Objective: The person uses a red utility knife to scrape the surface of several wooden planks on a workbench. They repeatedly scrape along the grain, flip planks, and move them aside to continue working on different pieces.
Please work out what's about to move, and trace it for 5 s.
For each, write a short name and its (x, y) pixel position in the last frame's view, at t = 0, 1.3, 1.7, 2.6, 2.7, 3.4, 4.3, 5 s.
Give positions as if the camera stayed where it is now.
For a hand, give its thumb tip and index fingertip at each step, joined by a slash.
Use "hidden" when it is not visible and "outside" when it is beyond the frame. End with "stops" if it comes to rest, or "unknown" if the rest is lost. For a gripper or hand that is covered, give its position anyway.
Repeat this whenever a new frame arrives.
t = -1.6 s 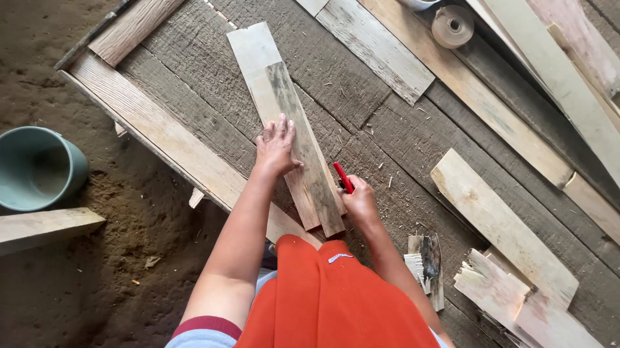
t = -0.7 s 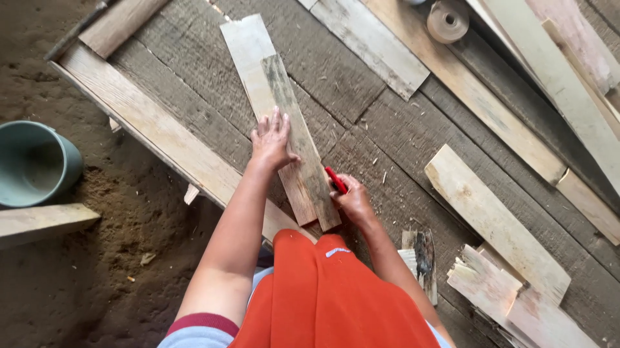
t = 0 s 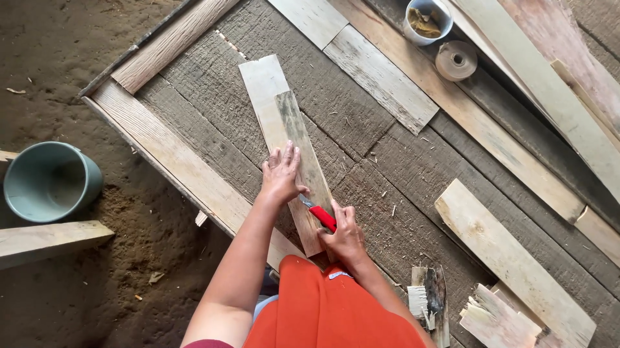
red utility knife: (322, 216) (334, 214) (344, 210) (330, 214) (330, 214) (330, 222) (309, 134) (314, 151)
right hand: (320, 233)/(332, 201) (325, 224)/(334, 201) (330, 225)/(337, 210) (321, 236)/(334, 209) (321, 235)/(335, 209) (319, 241)/(338, 220) (306, 147)/(310, 123) (310, 166)/(314, 144)

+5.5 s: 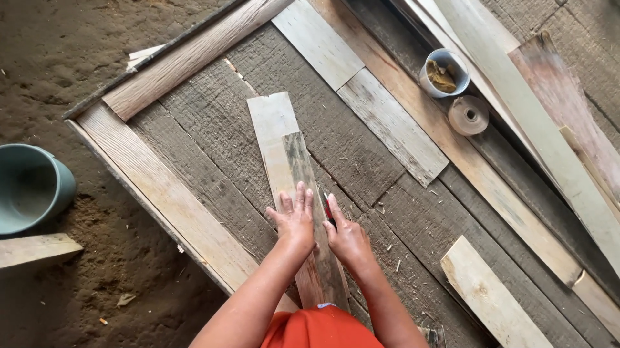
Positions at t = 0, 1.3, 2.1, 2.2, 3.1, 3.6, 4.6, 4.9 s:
red utility knife: (327, 209) (326, 216) (329, 226) (331, 227) (335, 242) (340, 268) hidden hidden
left hand: (314, 251)/(307, 197) (317, 252)/(308, 197) (323, 246)/(316, 212) (321, 247)/(316, 212) (326, 259)/(322, 224) (315, 265)/(321, 224) (324, 266)/(325, 238) (327, 267)/(327, 245)
right hand: (325, 225)/(330, 198) (323, 230)/(327, 202) (327, 242)/(330, 214) (330, 244)/(333, 216) (333, 265)/(336, 235) (340, 286)/(342, 254) (345, 311)/(349, 278) (346, 312)/(348, 279)

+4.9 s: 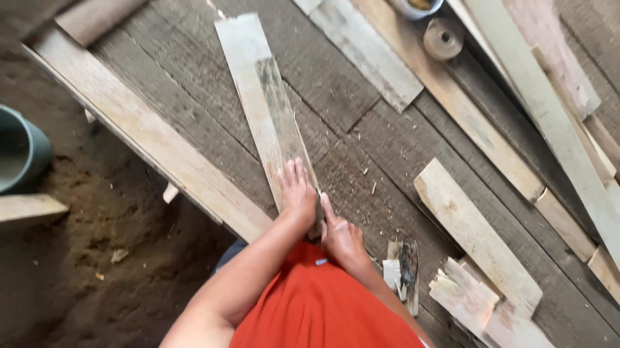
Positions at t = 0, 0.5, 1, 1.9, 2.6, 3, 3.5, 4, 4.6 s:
red utility knife: hidden hidden (353, 216) (361, 224) (360, 214) (332, 183) (292, 98) (291, 104) (308, 140)
thin wood sliver: hidden hidden hidden (307, 139) (315, 152) stops
left hand: (304, 188)/(304, 168) (307, 190)/(303, 170) (308, 221)/(298, 173) (296, 180)/(291, 159) (302, 190)/(303, 155) (292, 149)/(280, 120) (288, 133)/(279, 107) (289, 133)/(281, 104) (287, 127)/(278, 100)
right hand: (323, 225)/(323, 197) (328, 249)/(330, 220) (344, 230)/(359, 209) (329, 195)/(333, 196) (356, 231)/(365, 217) (324, 183)/(328, 169) (290, 116)/(298, 94) (290, 122)/(295, 101) (307, 152)/(309, 134)

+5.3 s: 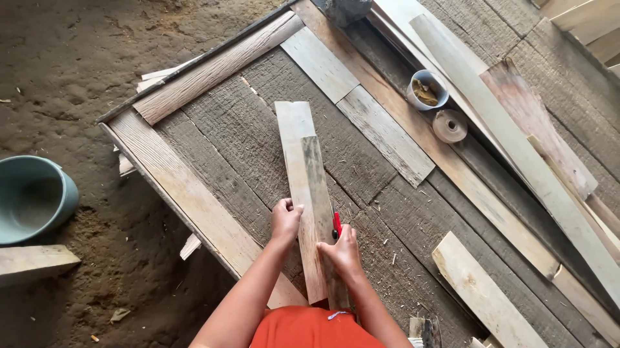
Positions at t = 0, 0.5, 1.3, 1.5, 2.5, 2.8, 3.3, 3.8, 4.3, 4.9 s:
red utility knife: (336, 224) (359, 228) (387, 244) (397, 262) (454, 323) (464, 310) (490, 305) (504, 295) (498, 283) (494, 281)
wide pale wooden plank: (301, 200) (288, 178) (363, 219) (374, 237) (481, 259) (531, 277) (435, 204) (487, 245) (502, 252) (495, 247)
narrow grey-stained wooden strip: (325, 222) (344, 225) (329, 210) stops
left hand: (305, 207)/(298, 201) (275, 199)/(271, 186) (340, 214)/(345, 197) (352, 230)/(359, 214) (360, 230)/(358, 219) (388, 262)/(388, 253) (428, 225)/(428, 218) (470, 251)/(456, 249) (423, 212)/(427, 195) (423, 208)/(428, 188)
right hand: (317, 248)/(339, 231) (344, 243)/(352, 232) (373, 240)/(379, 236) (384, 250)/(391, 252) (433, 300)/(438, 311) (448, 290)/(450, 299) (464, 294)/(475, 304) (497, 272)/(486, 277) (494, 265)/(493, 272) (490, 264)/(486, 270)

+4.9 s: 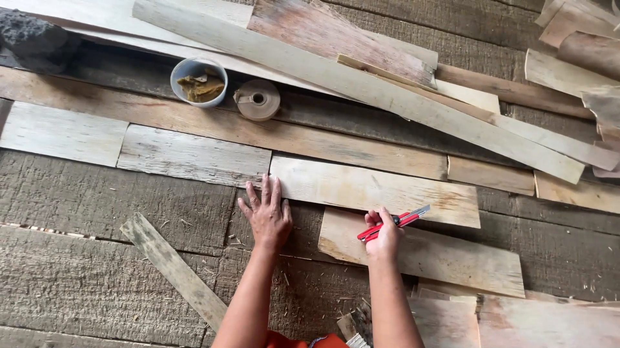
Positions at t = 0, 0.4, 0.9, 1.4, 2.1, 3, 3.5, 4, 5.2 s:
red utility knife: (392, 224) (376, 230) (335, 203) (332, 198) (338, 193) (338, 191) (338, 190) (338, 190) (387, 202)
left hand: (284, 203)/(277, 179) (287, 202)/(277, 181) (287, 199)/(271, 178) (287, 199)/(270, 178) (287, 198)/(268, 178) (288, 197)/(282, 181) (287, 195)/(281, 181) (308, 195)/(294, 179) (318, 200)/(308, 183)
right hand: (382, 208)/(385, 214) (370, 211)/(375, 217) (334, 214)/(339, 209) (333, 211)/(337, 204) (323, 206)/(342, 185) (325, 202)/(344, 183) (326, 202)/(344, 183) (325, 204)/(343, 182) (385, 209)/(390, 194)

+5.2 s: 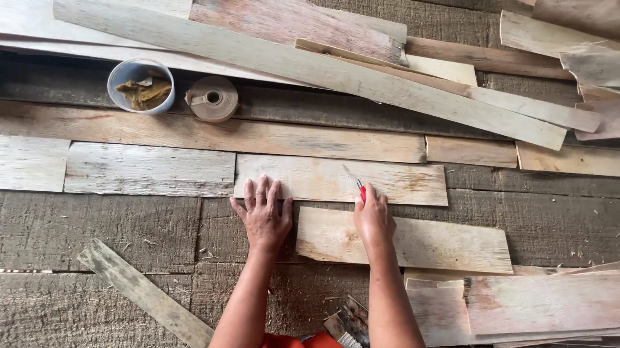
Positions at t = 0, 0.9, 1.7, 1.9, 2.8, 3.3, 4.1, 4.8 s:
red utility knife: (363, 193) (357, 191) (378, 178) (383, 175) (388, 173) (312, 196) (251, 204) (254, 342)
narrow grey-stained wooden strip: (152, 299) (152, 299) (152, 299) (152, 299) (152, 299) (152, 299) (152, 299) (174, 317)
left hand: (291, 200)/(278, 183) (291, 198)/(284, 180) (318, 180)/(310, 155) (315, 180)/(309, 155) (317, 181)/(311, 156) (247, 208)/(229, 191) (235, 209)/(220, 189) outside/(193, 325)
right hand: (361, 202)/(366, 185) (352, 205)/(364, 187) (375, 185)/(382, 172) (381, 182)/(389, 165) (385, 179)/(395, 160) (310, 202)/(315, 199) (249, 210)/(256, 203) outside/(256, 340)

